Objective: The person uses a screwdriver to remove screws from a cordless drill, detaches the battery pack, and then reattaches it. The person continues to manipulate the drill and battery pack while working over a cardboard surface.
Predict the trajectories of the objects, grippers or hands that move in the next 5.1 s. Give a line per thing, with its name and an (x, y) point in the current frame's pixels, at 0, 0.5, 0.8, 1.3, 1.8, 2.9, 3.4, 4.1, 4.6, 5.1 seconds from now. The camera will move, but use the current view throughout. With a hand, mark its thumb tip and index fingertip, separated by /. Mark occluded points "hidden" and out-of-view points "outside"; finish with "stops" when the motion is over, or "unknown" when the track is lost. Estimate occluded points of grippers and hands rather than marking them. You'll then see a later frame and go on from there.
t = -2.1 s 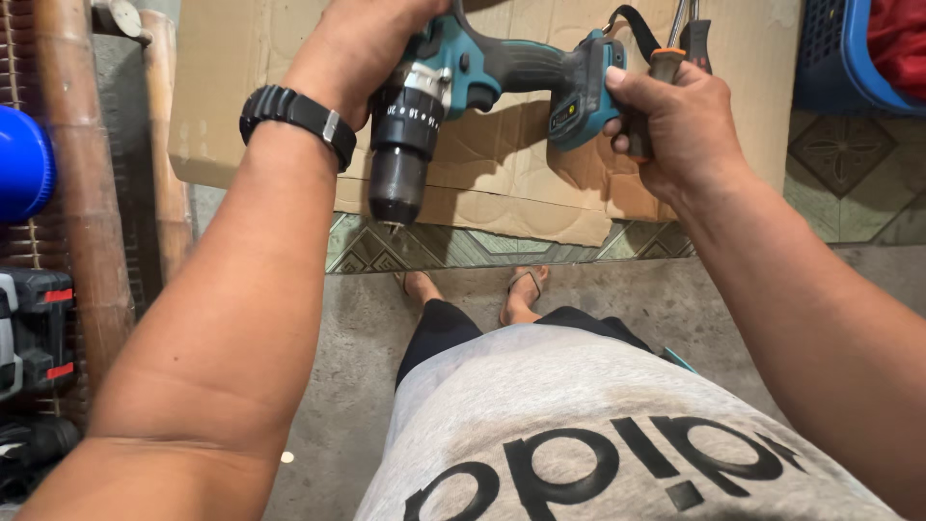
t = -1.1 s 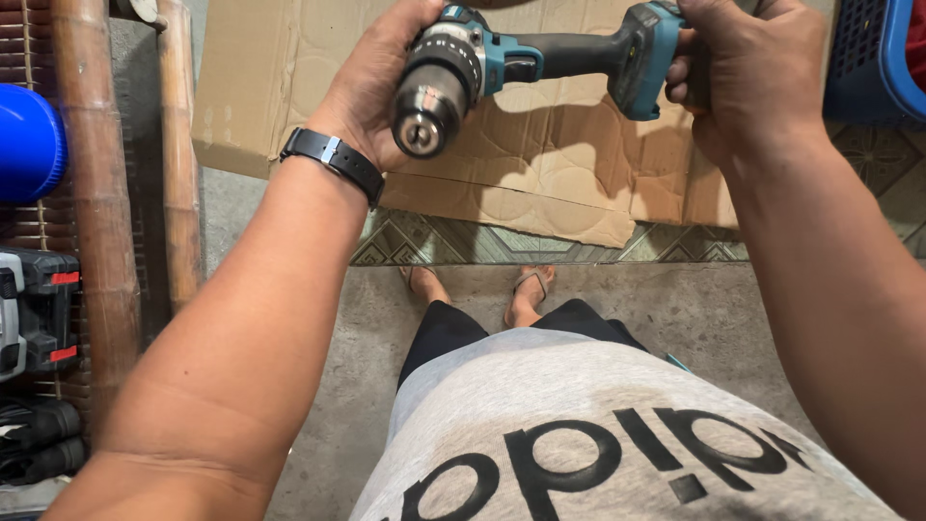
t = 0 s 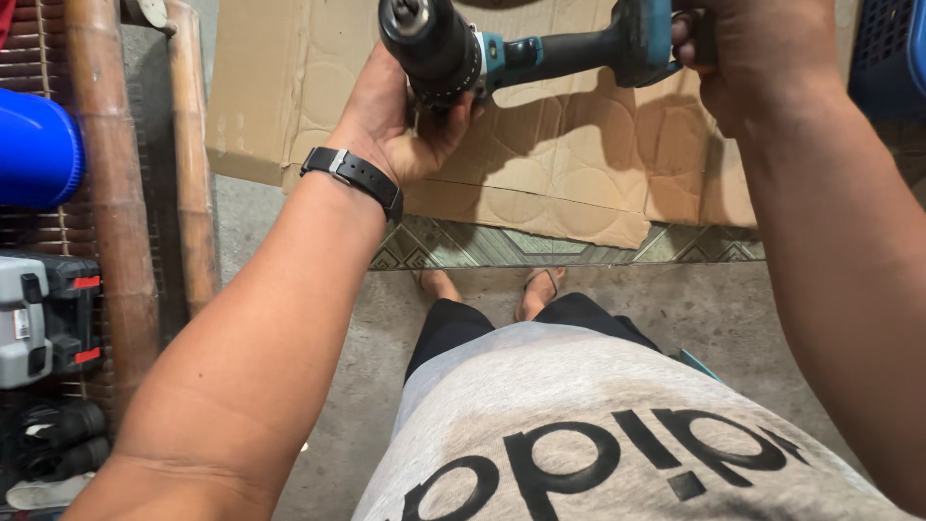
teal cordless drill: (514, 55) (522, 61) (518, 64) (506, 105) (499, 104) (487, 84) (502, 99) (557, 102) (557, 95) (545, 84)
orange and black screwdriver: (703, 35) (689, 44) (687, 57) (694, 19) hidden (570, 116) (593, 130) (652, 127) (654, 126) (646, 115)
left hand: (413, 3)/(469, 66) (410, 34)/(458, 64) (453, 83)/outside (449, 3)/(459, 38) (430, 21)/(445, 48) (357, 7)/(410, 66) (370, 30)/(450, 85) (462, 45)/(501, 84) (475, 76)/(494, 94) (460, 73)/(477, 83)
right hand: outside outside outside outside (675, 37)/(651, 16) (545, 134)/(552, 144) (565, 145)/(570, 150) (619, 141)/(624, 152) (619, 140)/(623, 147) (611, 133)/(615, 136)

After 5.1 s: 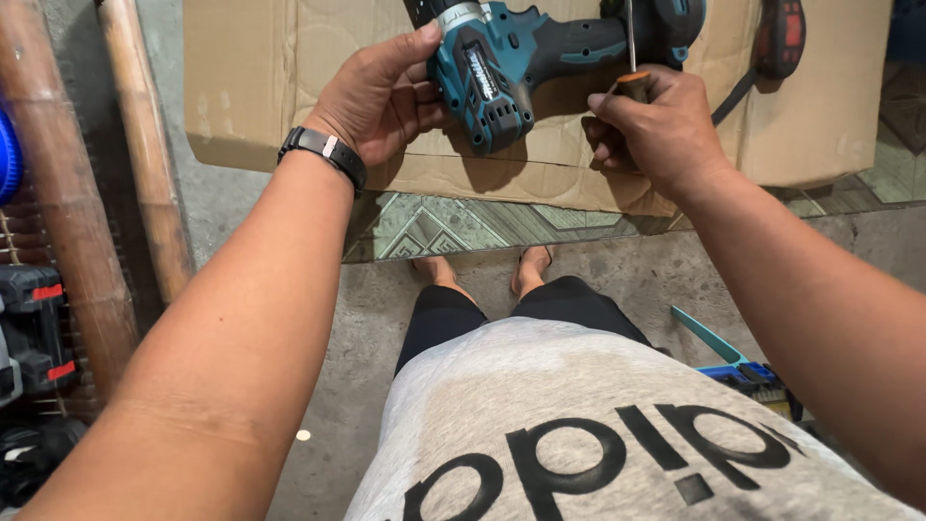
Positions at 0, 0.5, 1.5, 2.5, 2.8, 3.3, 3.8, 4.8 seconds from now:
teal cordless drill: (521, 46) (508, 40) (516, 50) (516, 48) (503, 55) (480, 54) (468, 47) (475, 45)
orange and black screwdriver: (632, 78) (615, 81) (622, 80) (626, 94) (630, 166) (640, 130) (629, 116) (619, 126)
left hand: (426, 36)/(449, 49) (407, 26)/(437, 38) (419, 47)/(436, 50) (417, 74)/(436, 50) (413, 78)/(430, 57) (410, 95)/(410, 59) (431, 121)/(422, 55) (437, 112)/(430, 30)
right hand: (595, 99)/(599, 103) (581, 100)/(585, 108) (586, 102)/(589, 109) (592, 115)/(602, 118) (619, 195)/(642, 181) (635, 154)/(658, 134) (619, 144)/(642, 118) (616, 150)/(630, 137)

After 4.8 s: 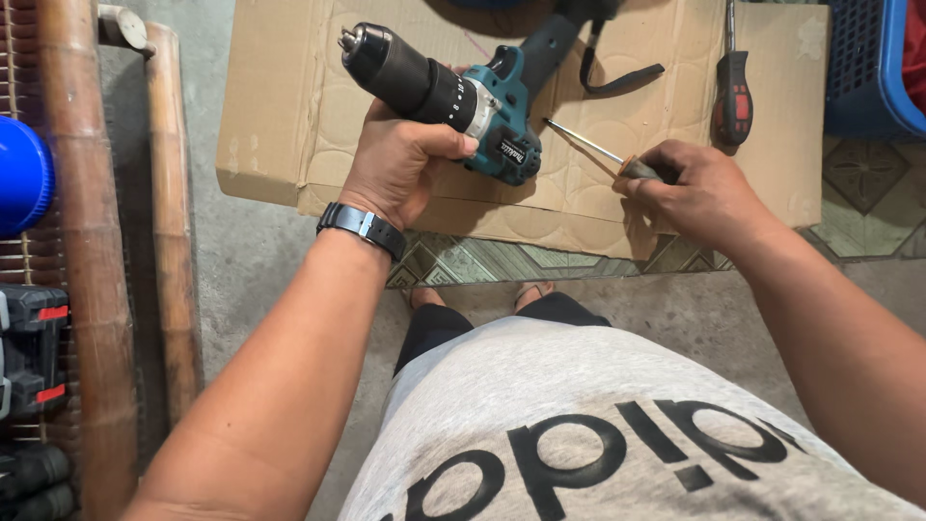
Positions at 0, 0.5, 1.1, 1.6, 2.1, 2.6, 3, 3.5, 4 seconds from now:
teal cordless drill: (499, 90) (485, 89) (465, 98) (448, 99) (430, 88) (414, 78) (414, 82) (420, 90) (431, 87)
orange and black screwdriver: (627, 166) (630, 158) (629, 125) (599, 150) (588, 134) (574, 135) (573, 137) (577, 140) (579, 142)
left hand: (462, 147)/(458, 75) (447, 135)/(454, 89) (405, 141)/(406, 121) (280, 110)/(382, 91) (253, 111)/(366, 85) (247, 98)/(360, 74) (245, 89)/(360, 75) (253, 91)/(361, 85) (319, 76)/(370, 79)
right hand: (623, 188)/(636, 176) (638, 179)/(641, 160) (644, 151)/(649, 122) (613, 168)/(619, 138) (586, 149)/(608, 131) (572, 155)/(588, 133) (574, 157)/(589, 137) stops

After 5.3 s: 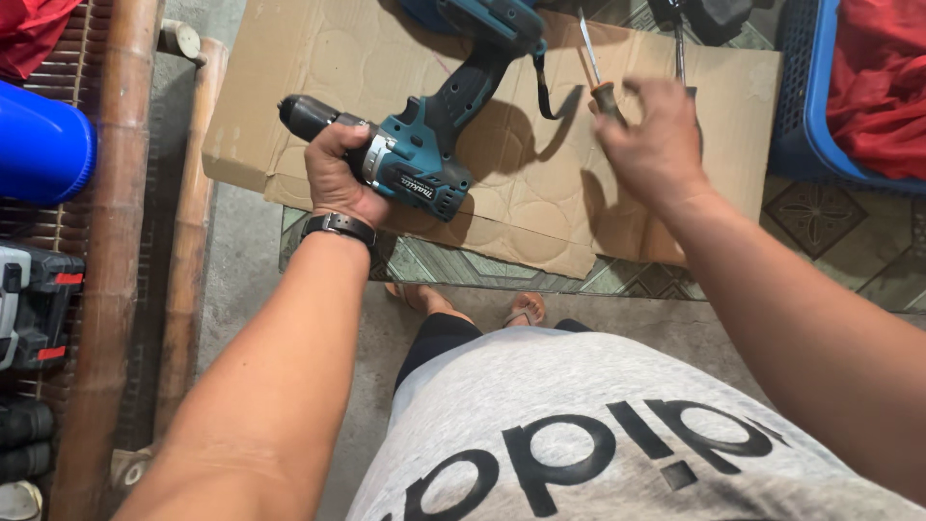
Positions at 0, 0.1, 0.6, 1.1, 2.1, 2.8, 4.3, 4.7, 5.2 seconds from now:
teal cordless drill: (427, 124) (422, 125) (448, 127) (454, 134) (490, 121) (496, 119) (508, 116) stops
left hand: (359, 127)/(357, 122) (353, 131)/(361, 118) (368, 116)/(365, 84) (380, 116)/(382, 102) (436, 88)/(427, 82) (449, 89)/(435, 79) (463, 89)/(448, 78) stops
right hand: (601, 118)/(632, 80) (608, 68)/(604, 43) (524, 176)/(546, 25) (540, 180)/(544, 33) (610, 124)/(622, 47) (604, 98)/(625, 33) (622, 101)/(624, 36) stops

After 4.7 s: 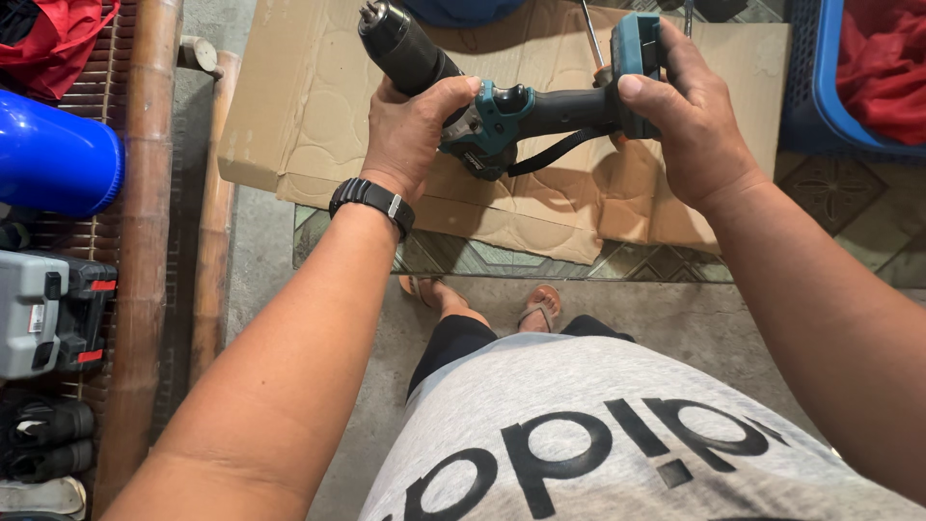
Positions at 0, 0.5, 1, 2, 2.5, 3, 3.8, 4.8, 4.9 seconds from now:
teal cordless drill: (517, 110) (516, 109) (515, 110) (511, 110) (513, 109) (514, 108) (513, 108) (450, 132) (450, 133)
left hand: (471, 86)/(455, 78) (468, 84)/(455, 77) (469, 83)/(452, 71) (460, 81)/(445, 74) (460, 81)/(450, 75) (464, 85)/(451, 76) (462, 86)/(450, 76) (388, 117)/(389, 112) (385, 122)/(395, 111)
right hand: (630, 88)/(632, 26) (632, 87)/(633, 27) (632, 84)/(635, 24) (623, 79)/(635, 18) (629, 76)/(637, 14) (635, 74)/(635, 15) (633, 72)/(637, 14) (507, 179)/(539, 27) (505, 183)/(544, 31)

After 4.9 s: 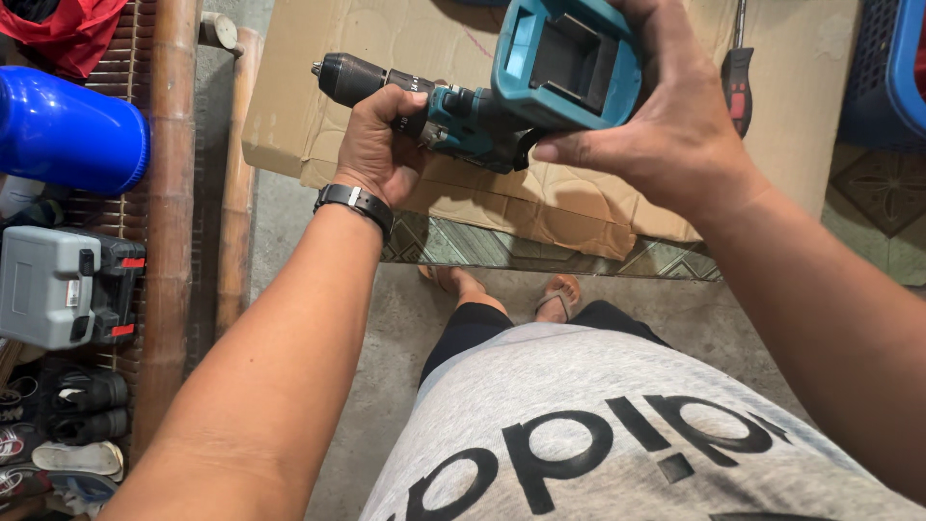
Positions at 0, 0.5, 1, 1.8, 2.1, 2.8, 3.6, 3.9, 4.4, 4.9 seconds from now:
teal cordless drill: (480, 111) (481, 119) (519, 123) (535, 110) (539, 105) (529, 101) (554, 111) (541, 115) (506, 130) (503, 131)
left hand: (414, 99)/(425, 88) (418, 131)/(409, 83) (459, 144)/(435, 79) (477, 131)/(450, 72) (478, 126)/(455, 73) (469, 119)/(464, 108) (524, 152)/(480, 103) (495, 163)/(463, 108) (457, 189)/(439, 133) (450, 191)/(433, 135)
right hand: (537, 165)/(588, 0) (564, 194)/(603, 38) (630, 186)/(668, 37) (648, 140)/(670, 48) (644, 129)/(657, 76) (637, 101)/(685, 35) (651, 98)/(705, 71) (653, 104)/(696, 79) (615, 122)/(659, 98) (603, 118)/(668, 53)

